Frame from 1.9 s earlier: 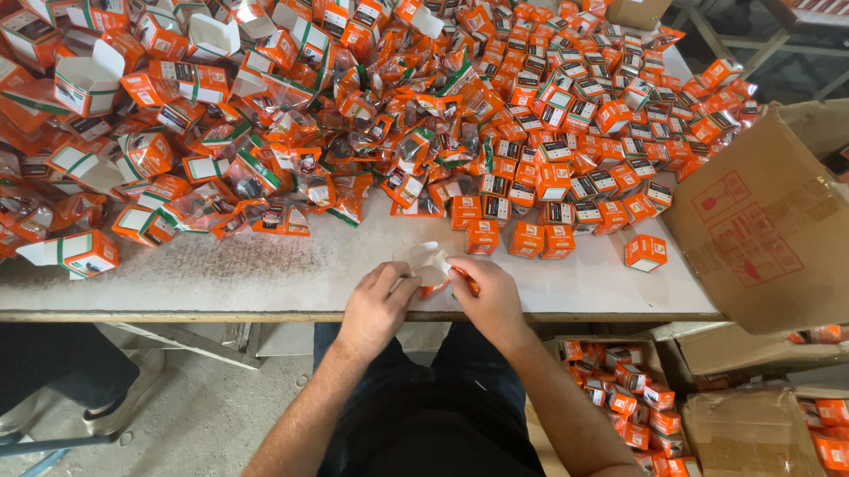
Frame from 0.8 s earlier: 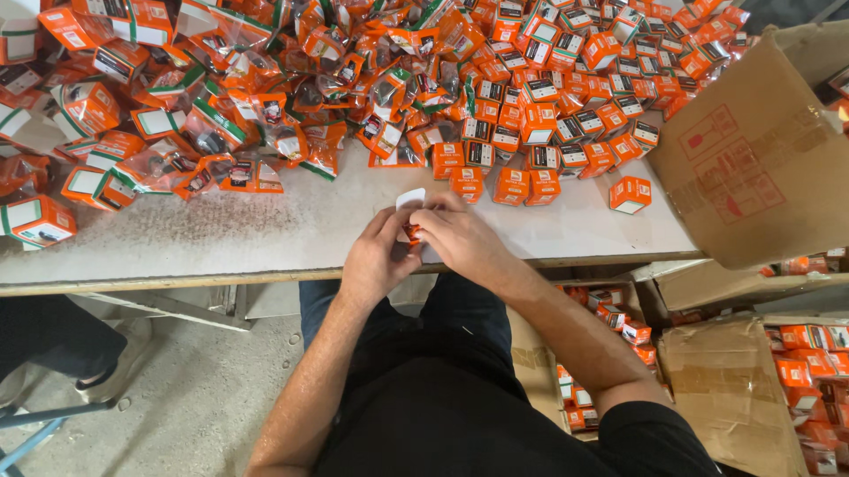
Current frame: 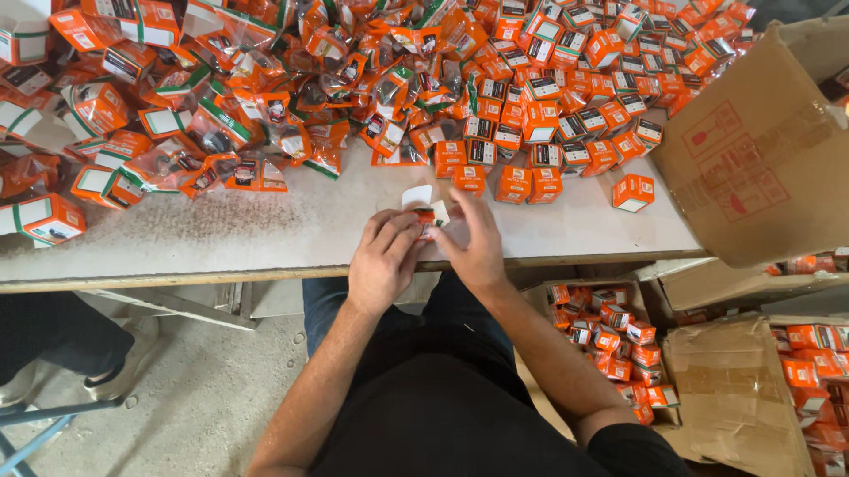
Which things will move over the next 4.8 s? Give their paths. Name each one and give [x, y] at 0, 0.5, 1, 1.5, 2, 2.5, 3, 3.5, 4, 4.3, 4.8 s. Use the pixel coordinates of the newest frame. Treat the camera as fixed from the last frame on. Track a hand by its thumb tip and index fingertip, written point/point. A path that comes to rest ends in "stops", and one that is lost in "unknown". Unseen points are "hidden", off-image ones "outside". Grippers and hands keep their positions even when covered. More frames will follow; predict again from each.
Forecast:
small orange carton: [48, 219] [48, 219] [48, 219] [48, 219] [57, 200] [67, 180] [25, 212] [25, 212] [77, 177] [106, 148] [64, 128]
orange plastic packet with part: [255, 175] [255, 175] [255, 175] [255, 175] [255, 175] [217, 163] [405, 219] [444, 220] [454, 229] [449, 234] [444, 236]
left hand: [423, 243]/[420, 225] [419, 243]/[416, 224] [420, 242]/[398, 217] [416, 249]/[415, 229] [87, 202]/[50, 156] [125, 184]/[77, 145] [281, 205]/[269, 158] [133, 170]/[83, 151] [111, 176]/[62, 178] [190, 165]/[136, 140] [110, 159]/[109, 139]
right hand: [434, 230]/[446, 197] [427, 224]/[433, 193] [422, 232]/[416, 215] [426, 245]/[418, 224] [373, 211]/[369, 178] [225, 169]/[219, 157] [398, 243]/[386, 210] [447, 219]/[439, 201] [458, 220]/[452, 217] [456, 224]/[444, 227] [446, 223]/[437, 220]

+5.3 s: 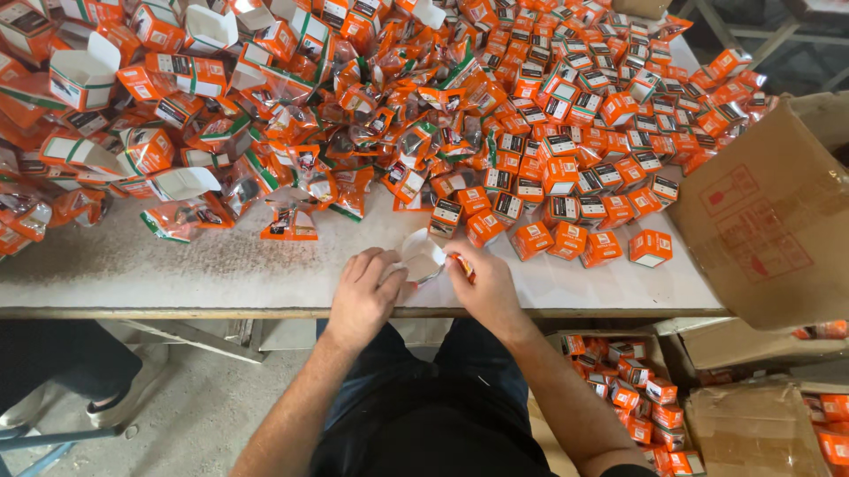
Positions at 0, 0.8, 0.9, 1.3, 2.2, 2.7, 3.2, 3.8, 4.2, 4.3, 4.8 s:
small orange carton: [421, 261] [433, 256] [430, 256] [432, 259] [433, 260] [442, 256] [440, 257] [444, 271] stops
orange plastic packet with part: [463, 266] [474, 274] [476, 275] [481, 279] [436, 266] hidden hidden hidden hidden hidden hidden
left hand: [408, 288]/[408, 270] [434, 274]/[424, 247] [434, 273]/[424, 242] [432, 284]/[430, 235] [433, 293]/[426, 255] [433, 292]/[437, 258] [435, 290]/[436, 262] [434, 293]/[422, 262] [437, 294]/[434, 274] [433, 298]/[434, 283] [431, 294]/[431, 266]
right hand: [444, 263]/[445, 250] [446, 271]/[446, 235] [443, 270]/[447, 241] [479, 297]/[491, 253] [440, 281]/[439, 257] [439, 282]/[442, 254] [447, 272]/[443, 257] [443, 283]/[440, 262] [442, 286]/[436, 274] [446, 289]/[438, 275] [445, 293]/[441, 277]

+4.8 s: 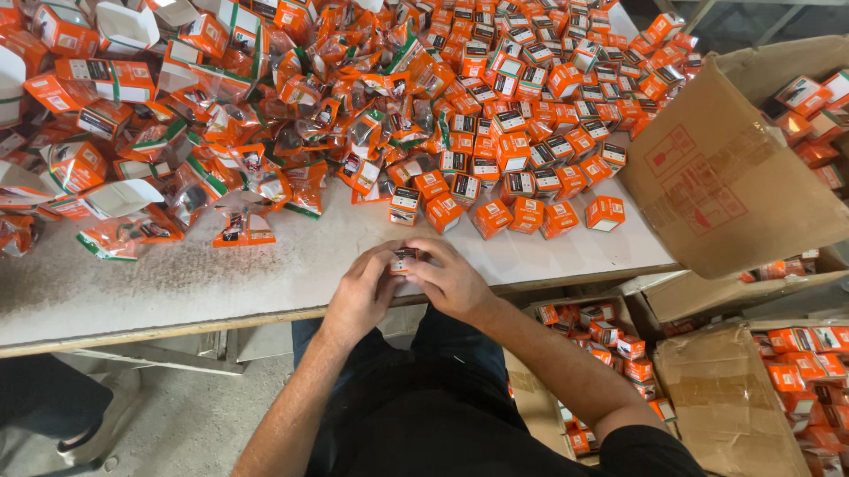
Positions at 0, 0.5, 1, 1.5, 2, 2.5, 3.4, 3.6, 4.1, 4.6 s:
small orange carton: hidden hidden outside outside outside [334, 7] [345, 39] [328, 10] [336, 213] [336, 213]
left hand: [398, 281]/[394, 254] [449, 235]/[431, 170] [408, 93]/[417, 46] outside outside [353, 13]/outside [336, 50]/outside [302, 53]/outside [339, 109]/[315, 41] [354, 209]/[348, 202]
right hand: [412, 279]/[406, 264] [477, 199]/[479, 179] [435, 222]/[423, 194] [459, 215]/[453, 201] [428, 200]/[418, 172] [405, 190]/[396, 171] [368, 278]/[369, 269] [367, 313]/[367, 301] [395, 262]/[391, 243] [376, 224]/[381, 193]

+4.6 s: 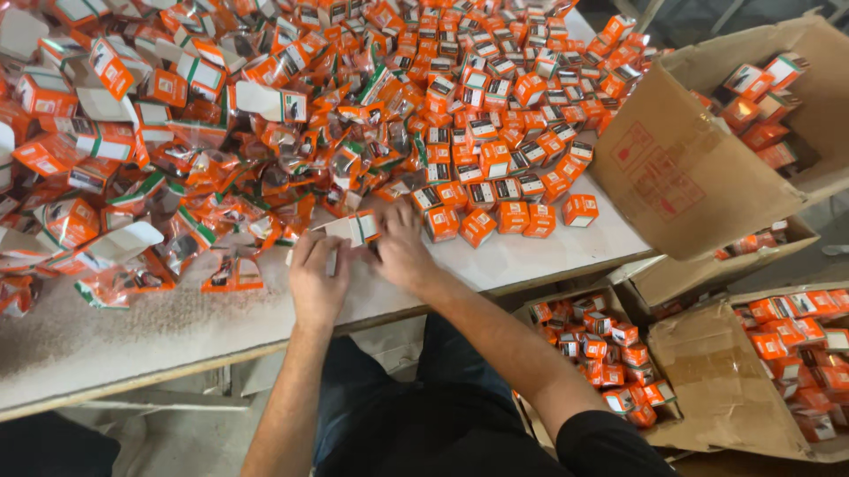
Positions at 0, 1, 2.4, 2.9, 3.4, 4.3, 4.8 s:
orange plastic packet with part: [232, 274] [232, 274] [232, 274] [232, 274] [232, 274] [234, 275] [364, 308]
small orange carton: [348, 231] [373, 274] [378, 268] [378, 274] [385, 286] [459, 184] hidden
left hand: [342, 241]/[335, 234] [381, 294]/[356, 273] [381, 299]/[366, 272] [381, 298]/[374, 275] [387, 303]/[364, 285] [274, 291]/[255, 271] [350, 315]/[346, 300]
right hand: [366, 251]/[367, 221] [389, 265]/[390, 254] [384, 287]/[379, 267] [390, 283]/[381, 264] [394, 298]/[385, 279] [437, 212]/[437, 191] [346, 325]/[332, 282]

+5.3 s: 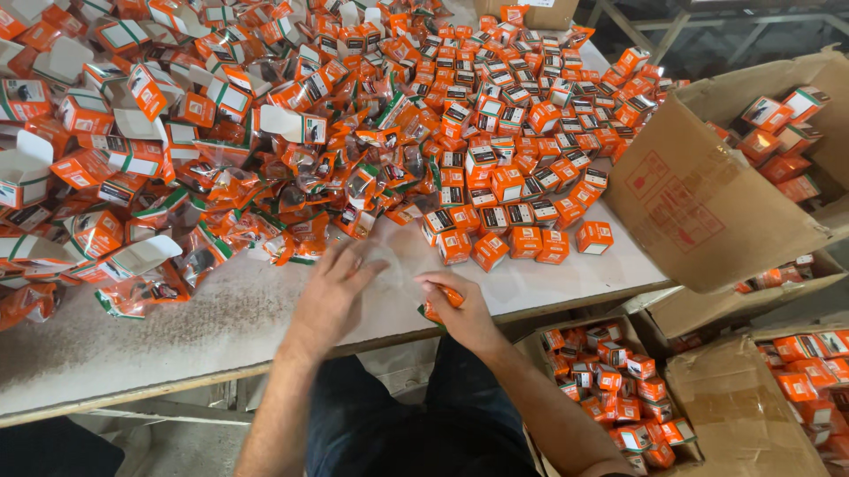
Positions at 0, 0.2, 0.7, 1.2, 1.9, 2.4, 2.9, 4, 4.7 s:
orange plastic packet with part: [440, 301] [413, 288] [431, 326] [416, 290] [391, 306] [392, 307] [395, 302] hidden hidden
small orange carton: [348, 257] [338, 277] [361, 292] [387, 299] [382, 310] [389, 301] [393, 297] [395, 293] [402, 307]
left hand: [358, 289]/[378, 272] [336, 278]/[350, 265] [356, 298]/[351, 284] [383, 306]/[371, 303] [398, 326]/[384, 274] [398, 322]/[388, 291] [400, 316]/[390, 295] [397, 318]/[386, 305] [404, 324]/[379, 294]
right hand: [421, 293]/[413, 278] [412, 304]/[403, 275] [417, 323]/[406, 307] [404, 288]/[407, 269] [401, 304]/[401, 282] [395, 313]/[391, 288] [400, 287]/[398, 276] [403, 310]/[397, 293] [409, 315]/[400, 300]

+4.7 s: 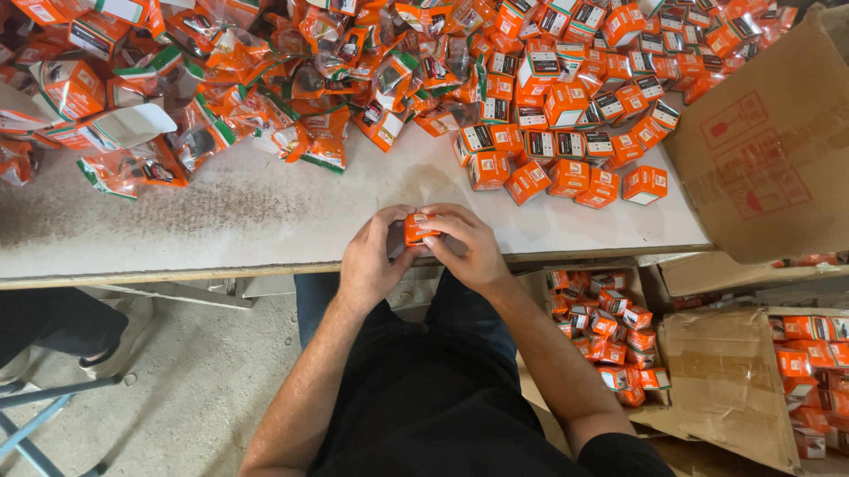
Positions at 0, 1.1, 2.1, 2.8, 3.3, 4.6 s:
small orange carton: outside outside [423, 209] [409, 208] [402, 202] [412, 207]
orange plastic packet with part: hidden [350, 168] [450, 222] [435, 220] [417, 196] [413, 209]
left hand: [422, 249]/[400, 213] [328, 166]/[330, 157] [404, 240]/[413, 225] [406, 239]/[398, 206] [410, 242]/[400, 193] [405, 236]/[403, 218]
right hand: [430, 240]/[423, 223] [422, 227]/[420, 188] [430, 220]/[441, 192] [431, 230]/[437, 196] [404, 224]/[405, 199] [429, 230]/[429, 193]

